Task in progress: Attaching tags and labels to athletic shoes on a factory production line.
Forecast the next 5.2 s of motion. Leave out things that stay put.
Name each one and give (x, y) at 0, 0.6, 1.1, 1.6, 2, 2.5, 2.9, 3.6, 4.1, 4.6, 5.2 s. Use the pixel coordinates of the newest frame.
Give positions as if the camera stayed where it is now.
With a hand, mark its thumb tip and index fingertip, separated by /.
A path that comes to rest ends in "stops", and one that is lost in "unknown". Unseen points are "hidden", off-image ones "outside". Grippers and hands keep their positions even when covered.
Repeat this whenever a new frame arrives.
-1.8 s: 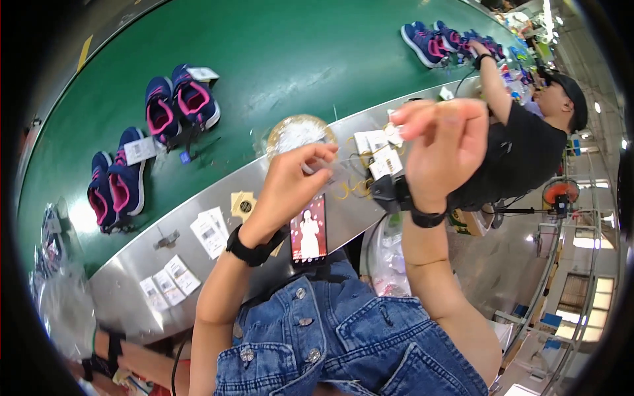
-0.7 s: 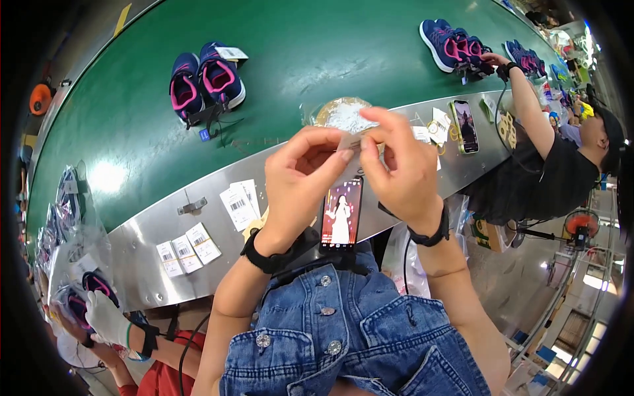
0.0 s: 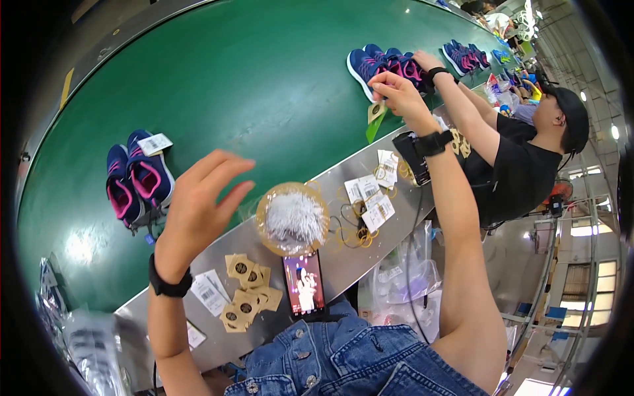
navy and pink sneaker pair: (369, 69) (367, 77) (228, 131) (212, 142) (201, 146) (144, 282) stops
barcode hang tag set: (375, 119) (331, 133) (297, 145) (272, 119) (259, 119) (235, 110) (226, 114) (221, 121) (212, 123) (184, 138) (184, 138)
left hand: (246, 187)/(246, 166) (196, 197)/(196, 183) (243, 113)/(242, 113) (228, 108)/(234, 108) (222, 104)/(224, 103) (215, 101)/(219, 101) (198, 94)/(205, 91) (204, 104)/(201, 100) (199, 112)/(196, 102) (277, 222)/(295, 193) (201, 255)/(192, 246)
right hand: (374, 85)/(369, 85) (380, 83)/(388, 78) (252, 129)/(247, 133) (263, 101)/(256, 101) (241, 102)/(235, 104) (225, 91)/(224, 88) (219, 87)/(216, 85) (207, 98)/(206, 93) (204, 110)/(198, 97) (357, 201)/(347, 181) (281, 296)/(271, 284)

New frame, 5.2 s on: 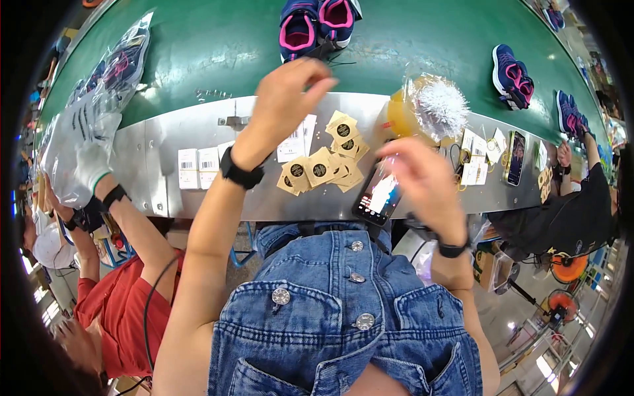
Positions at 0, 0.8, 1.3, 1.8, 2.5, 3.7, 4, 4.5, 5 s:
navy and pink sneaker pair: (512, 76) (512, 76) (512, 76) (512, 76) (512, 76) (272, 3) outside stops
navy and pink sneaker pair: hidden (533, 86) (533, 86) (533, 86) (533, 86) (438, 43) (372, 31) (360, 43) (327, 46)
barcode hang tag set: (290, 145) (287, 134) (349, 164) (366, 164) (441, 154) (410, 65) (404, 52) (420, 47) (397, 42)
left hand: (330, 86)/(326, 74) (284, 125)/(279, 131) (349, 153)/(344, 137) (368, 158)/(364, 147) (419, 171)/(420, 150) (270, 36)/(265, 23) (257, 13)/(254, 5) (381, 16)/(387, 17) (372, 13)/(369, 10)
right hand: (387, 169)/(385, 152) (350, 170)/(352, 166) (388, 169)/(384, 145) (386, 161)/(393, 130) (465, 130)/(464, 120) (446, 49)/(451, 49) (394, 29)/(396, 36) (417, 31)/(415, 29) (387, 19)/(384, 19)

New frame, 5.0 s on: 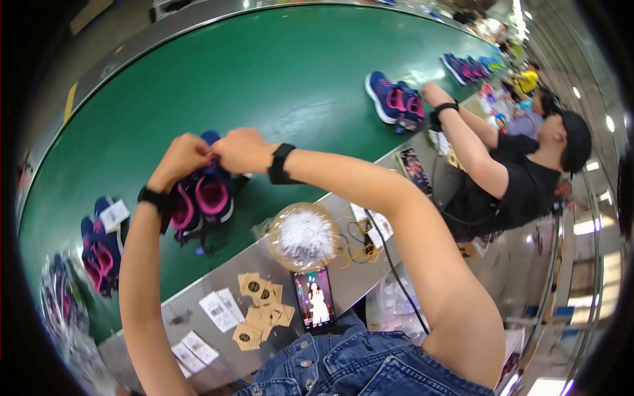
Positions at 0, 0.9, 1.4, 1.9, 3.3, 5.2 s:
navy and pink sneaker pair: (202, 193) (188, 200) stops
barcode hang tag set: (243, 174) (223, 166) (216, 170) (213, 176) (184, 192) (145, 221)
left hand: (209, 161)/(206, 158) (189, 151)/(194, 147) (193, 159)/(188, 149) (199, 165)/(193, 153) (164, 176)/(162, 169) (127, 200)/(117, 182)
right hand: (222, 158)/(222, 157) (203, 146)/(198, 143) (195, 155)/(194, 148) (198, 153)/(195, 148) (170, 170)/(168, 169) (195, 143)/(183, 117)

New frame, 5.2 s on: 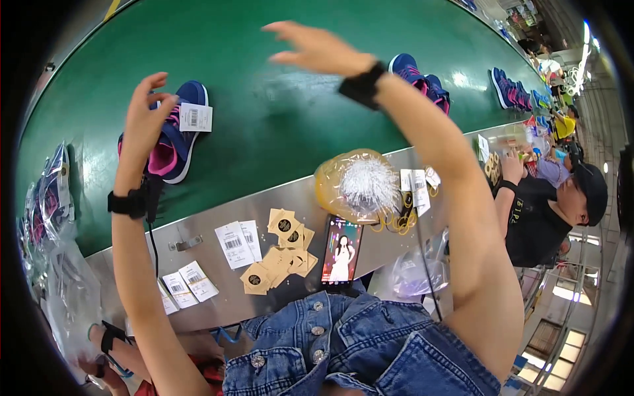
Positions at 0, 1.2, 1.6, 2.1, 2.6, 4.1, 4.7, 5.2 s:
barcode hang tag set: (234, 245) (234, 245) (223, 244) (250, 271) (300, 278) (363, 253) (374, 245) (333, 225)
left hand: (171, 95)/(165, 74) (238, 233)/(222, 242) (218, 226)/(223, 225) (234, 260)/(234, 257) (288, 260)/(286, 255) (357, 234)/(350, 224) (362, 250)/(370, 251) (358, 280)/(357, 276)
right hand: (274, 58)/(268, 29) (332, 283)/(314, 256) (264, 278)/(256, 269) (277, 271)/(272, 266) (326, 255)/(322, 246) (377, 239)/(385, 219) (384, 236)/(383, 218) (382, 236)/(374, 233)

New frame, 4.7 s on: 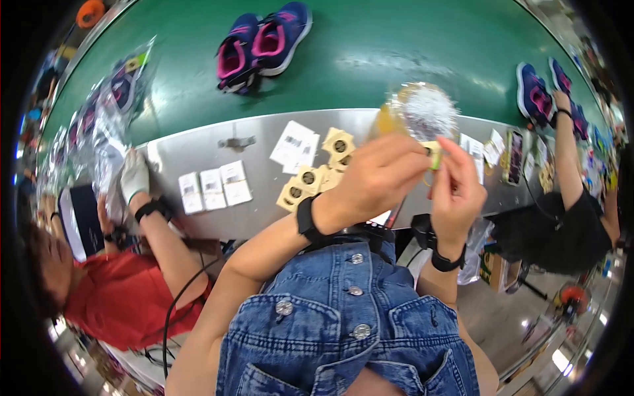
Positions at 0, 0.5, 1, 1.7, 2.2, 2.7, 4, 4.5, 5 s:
barcode hang tag set: (431, 155) (399, 126) (436, 231) (413, 241) (418, 238) hidden hidden (420, 233) (422, 233)
left hand: (417, 167)/(425, 161) (408, 192)/(409, 182) (383, 207)/(380, 199) (238, 194)/(234, 189) (163, 177)/(161, 162) (304, 226)/(294, 231) unknown
right hand: (439, 163)/(441, 142) (437, 163)/(430, 159) (437, 197)/(430, 196) (421, 209)/(418, 210) (420, 208)/(418, 211) unknown

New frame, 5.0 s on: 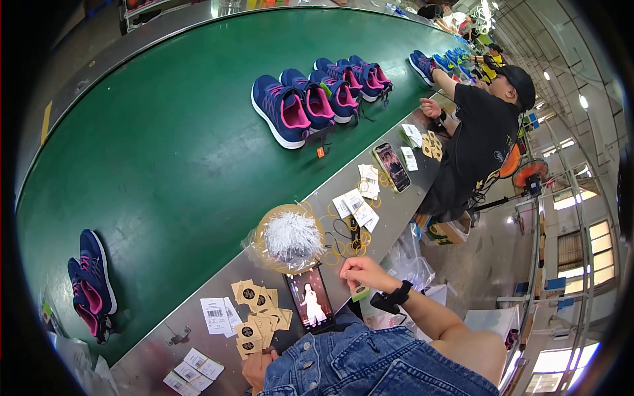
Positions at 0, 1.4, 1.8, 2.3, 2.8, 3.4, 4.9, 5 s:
navy and pink sneaker pair: (291, 107) (228, 146) (163, 219) stops
navy and pink sneaker pair: (335, 89) (335, 89) (335, 89) (312, 100) (248, 152) (225, 193) (207, 204) (207, 204)
barcode hang tag set: (360, 293) hidden (275, 105) hidden hidden (293, 135) (217, 149) (217, 149)
left hand: (209, 365)/(205, 368) (261, 343)/(255, 339) (261, 338)/(256, 334) (253, 326)/(249, 320) (193, 274)/(190, 268) (220, 137)/(223, 133) (205, 145)/(201, 138) (205, 144)/(202, 138)
right hand: (348, 274)/(349, 277) (241, 145)/(254, 136) (276, 99)/(281, 99) (325, 110)/(337, 93) (274, 149)/(286, 141) (281, 117)/(263, 118) (224, 130)/(219, 126) (224, 131)/(218, 127)

